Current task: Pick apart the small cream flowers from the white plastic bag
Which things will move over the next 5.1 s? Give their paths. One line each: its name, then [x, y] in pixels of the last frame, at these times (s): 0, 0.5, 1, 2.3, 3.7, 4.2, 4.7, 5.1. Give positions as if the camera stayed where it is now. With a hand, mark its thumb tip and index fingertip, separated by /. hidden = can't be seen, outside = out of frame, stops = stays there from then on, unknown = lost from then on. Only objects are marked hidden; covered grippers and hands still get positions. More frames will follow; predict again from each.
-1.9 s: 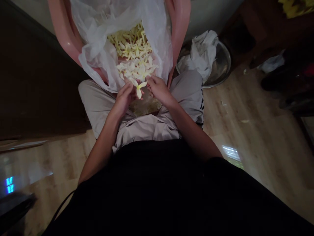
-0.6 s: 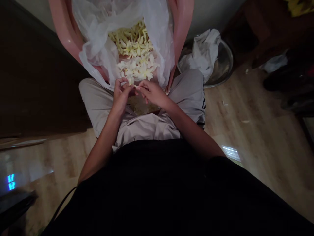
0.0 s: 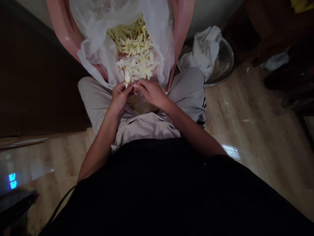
left hand: [135, 81]/[134, 86] [135, 81]/[133, 89] [134, 83]/[132, 90] [126, 77]/[124, 89] [127, 82]/[122, 90] [131, 87]/[126, 92] [133, 89]/[132, 93] [130, 81]/[128, 91]

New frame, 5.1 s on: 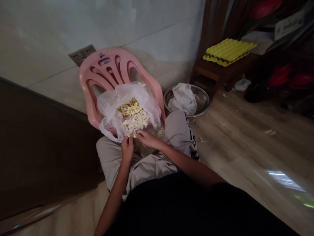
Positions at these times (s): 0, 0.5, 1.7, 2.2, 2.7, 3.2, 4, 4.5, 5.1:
left hand: [133, 135]/[133, 142] [132, 135]/[131, 135] [135, 135]/[136, 139] stops

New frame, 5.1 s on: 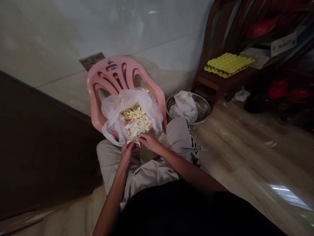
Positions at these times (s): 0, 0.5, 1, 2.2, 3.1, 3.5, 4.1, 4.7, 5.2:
left hand: [136, 139]/[137, 143] [136, 139]/[136, 141] [136, 140]/[138, 143] [136, 139]/[136, 141] [137, 140]/[137, 142] [138, 140]/[137, 142] [138, 141]/[138, 143] [134, 140]/[134, 142] [130, 135]/[133, 138]
right hand: [137, 139]/[138, 142] [135, 140]/[137, 142] [137, 139]/[138, 142] [136, 140]/[137, 141] [137, 139]/[139, 141] [138, 139]/[139, 141] [139, 142]/[138, 140] [142, 138]/[141, 138] [143, 131]/[143, 134]

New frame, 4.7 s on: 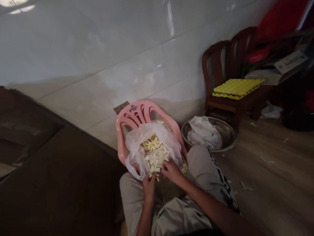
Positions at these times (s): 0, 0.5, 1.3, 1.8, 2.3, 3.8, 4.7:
small cream flower: [154, 172] [152, 168] [152, 170] [153, 168] [156, 167] stops
left hand: [155, 172]/[156, 174] [151, 167]/[154, 169] [151, 168]/[155, 170] [155, 165]/[157, 167] [155, 166]/[158, 169] [156, 167]/[160, 169] [159, 167]/[161, 171]
right hand: [163, 170]/[163, 170] [164, 162]/[164, 165] [159, 165]/[160, 164] [154, 170]/[158, 172] [157, 167]/[160, 170] [156, 166]/[159, 168] [161, 168]/[162, 173]

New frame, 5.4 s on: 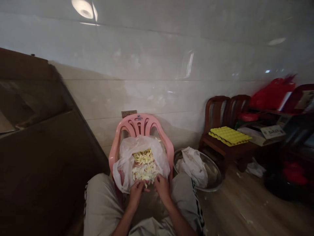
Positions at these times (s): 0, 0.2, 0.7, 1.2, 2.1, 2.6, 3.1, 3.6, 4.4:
small cream flower: [145, 184] [146, 184] [144, 181] [145, 181] [147, 181] [147, 181] [139, 181] [146, 180] [146, 183]
right hand: [155, 179]/[153, 183] [159, 175]/[157, 179] [147, 181]/[148, 186] [146, 180]/[146, 188] [148, 184]/[148, 185] [150, 182]/[152, 184] [162, 174]/[163, 177] [150, 184]/[148, 185] [149, 181]/[148, 182]

